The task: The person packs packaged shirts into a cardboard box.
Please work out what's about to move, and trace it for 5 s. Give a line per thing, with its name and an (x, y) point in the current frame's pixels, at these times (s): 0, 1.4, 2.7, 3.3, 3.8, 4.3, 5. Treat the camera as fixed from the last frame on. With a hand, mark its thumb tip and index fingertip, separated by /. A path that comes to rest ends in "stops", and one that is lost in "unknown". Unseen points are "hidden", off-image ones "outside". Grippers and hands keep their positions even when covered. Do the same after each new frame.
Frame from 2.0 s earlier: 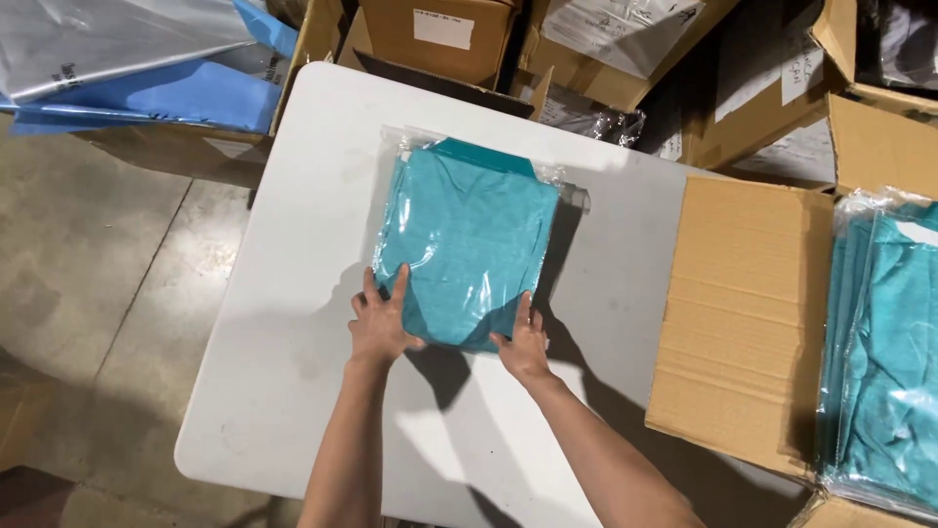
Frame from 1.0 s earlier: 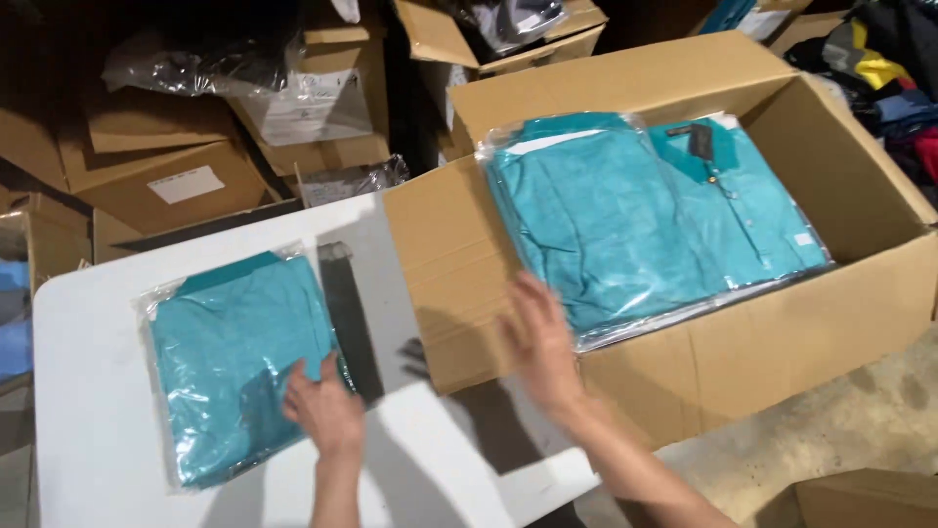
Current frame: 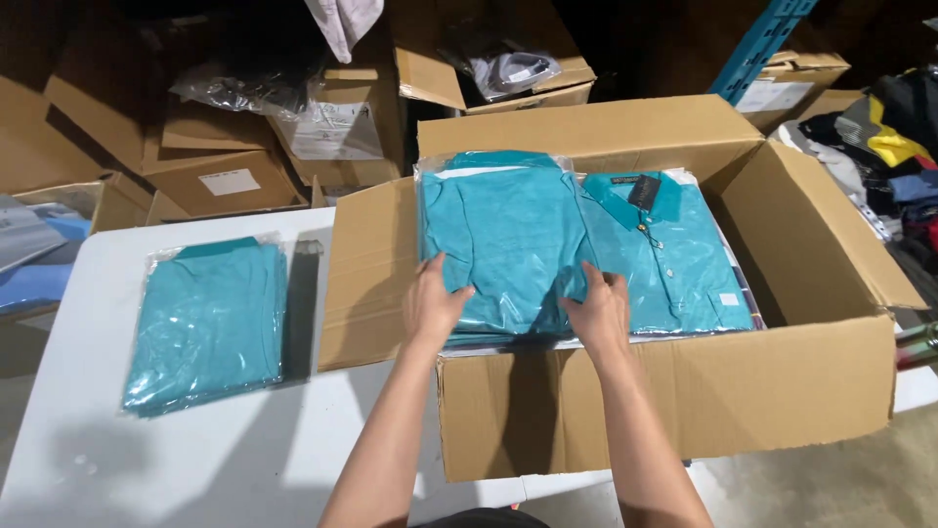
bagged teal polo shirt, plain back showing: (503, 246) (364, 257) (208, 314) (203, 324) stops
left hand: (473, 291)/(444, 255) (310, 335)/(308, 275) (126, 367)/(120, 343) (210, 364)/(206, 342) (215, 375)/(219, 352) (283, 332)/(274, 313) (459, 315)/(427, 285)
right hand: (565, 303)/(585, 266) (405, 311)/(363, 285) (265, 368)/(265, 345) (240, 385)/(225, 361) (229, 375)/(218, 346) (434, 312)/(445, 289) (529, 304)/(570, 285)

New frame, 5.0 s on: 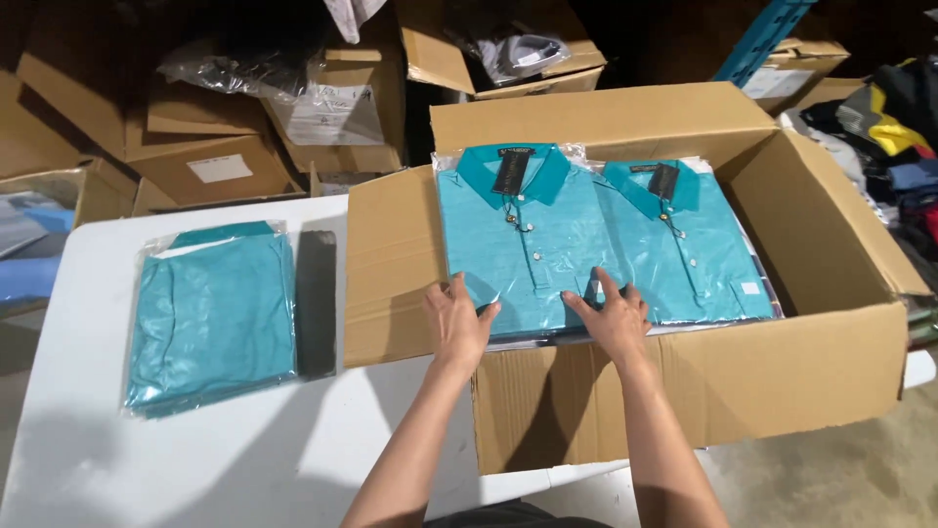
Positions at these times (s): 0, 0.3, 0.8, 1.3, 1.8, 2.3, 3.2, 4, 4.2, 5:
bagged teal polo shirt with black tag: (528, 242) (523, 241) (529, 243) (524, 241) (409, 255) (266, 278) (211, 319) stops
left hand: (494, 305)/(459, 275) (502, 300)/(463, 267) (492, 299)/(486, 256) (459, 310)/(467, 254) (334, 333)/(329, 285) (186, 364)/(176, 314) (183, 386)/(190, 355) (312, 323)/(317, 301) (413, 312)/(414, 290) (481, 290)/(471, 258)
right hand: (564, 293)/(601, 273) (569, 294)/(605, 269) (618, 306)/(611, 265) (594, 296)/(571, 263) (472, 306)/(443, 282) (327, 324)/(292, 302) (274, 376)/(251, 351) (435, 286)/(426, 266) (501, 291)/(513, 271) (572, 281)/(598, 279)

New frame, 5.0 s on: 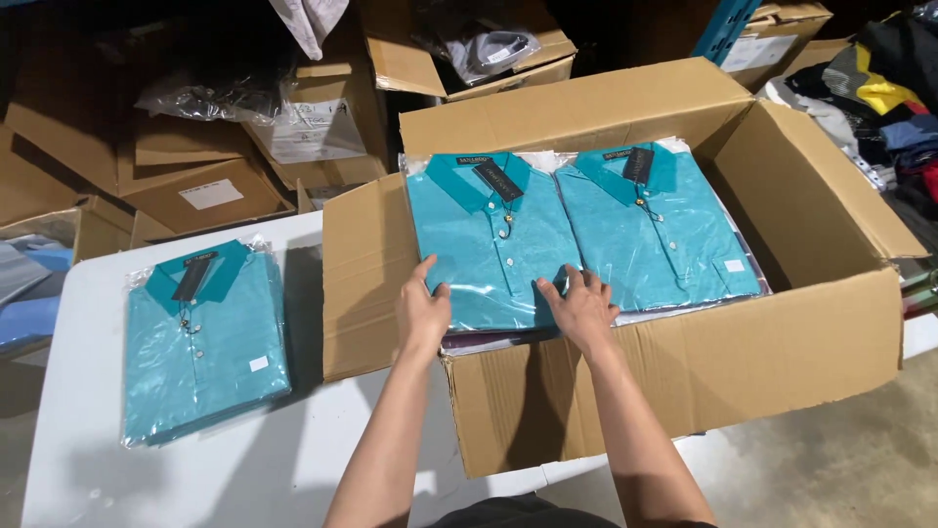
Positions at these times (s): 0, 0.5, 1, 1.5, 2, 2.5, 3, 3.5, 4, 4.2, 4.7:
bagged teal polo shirt with black tag: (492, 242) (475, 251) (479, 256) (409, 266) (256, 309) (185, 331) (211, 343) stops
left hand: (446, 291)/(435, 261) (442, 294)/(403, 257) (435, 307)/(414, 257) (349, 340)/(325, 286) (186, 389)/(157, 343) (100, 395)/(74, 357) (192, 382)/(176, 365) (199, 375)/(209, 371) (199, 369)/(214, 371) (213, 387)/(211, 368) (299, 369)/(271, 343)
right hand: (540, 275)/(570, 270) (541, 286)/(569, 257) (555, 281)/(547, 246) (478, 298)/(454, 271) (314, 327)/(285, 314) (249, 350)/(243, 332) (224, 400)/(219, 370) (237, 398)/(233, 377) (248, 403)/(251, 383) (237, 389)/(220, 368) (376, 342)/(360, 320)

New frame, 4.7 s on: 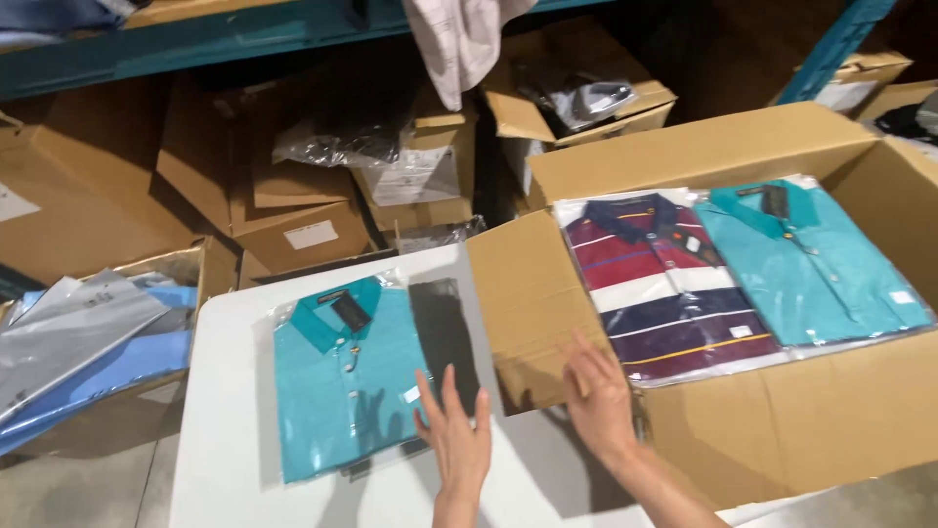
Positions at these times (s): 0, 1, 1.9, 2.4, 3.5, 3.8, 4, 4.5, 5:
left hand: (483, 395)/(450, 369) (705, 357)/(668, 322) (713, 355)/(661, 327) stops
right hand: (570, 368)/(558, 344) (699, 332)/(708, 303) (713, 336)/(720, 308) stops

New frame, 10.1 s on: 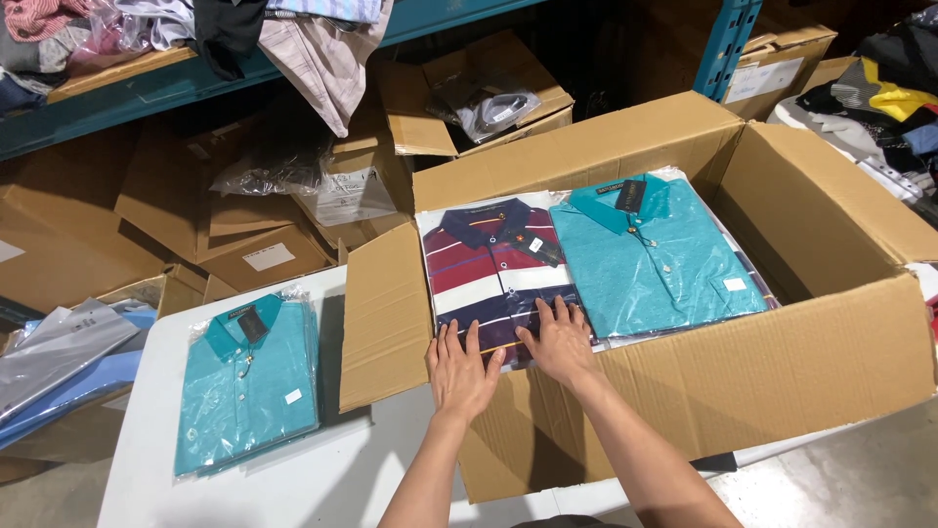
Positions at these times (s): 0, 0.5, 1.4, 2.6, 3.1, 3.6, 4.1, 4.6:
bagged teal polo shirt with black tag: (655, 255) (655, 255) (655, 255) (655, 255) (649, 255) (536, 291) (500, 288) (327, 340)
left hand: (502, 347)/(473, 324) (502, 347)/(474, 324) (501, 347)/(474, 325) (501, 350)/(473, 326) (500, 355)/(471, 326) (489, 331)/(463, 316) (470, 324)/(442, 309) (326, 428)/(306, 365)
right hand: (519, 330)/(541, 303) (519, 330)/(541, 303) (519, 331)/(540, 303) (547, 318)/(561, 289) (599, 304)/(589, 284) (545, 309)/(556, 286) (580, 311)/(590, 280) (445, 343)/(429, 310)

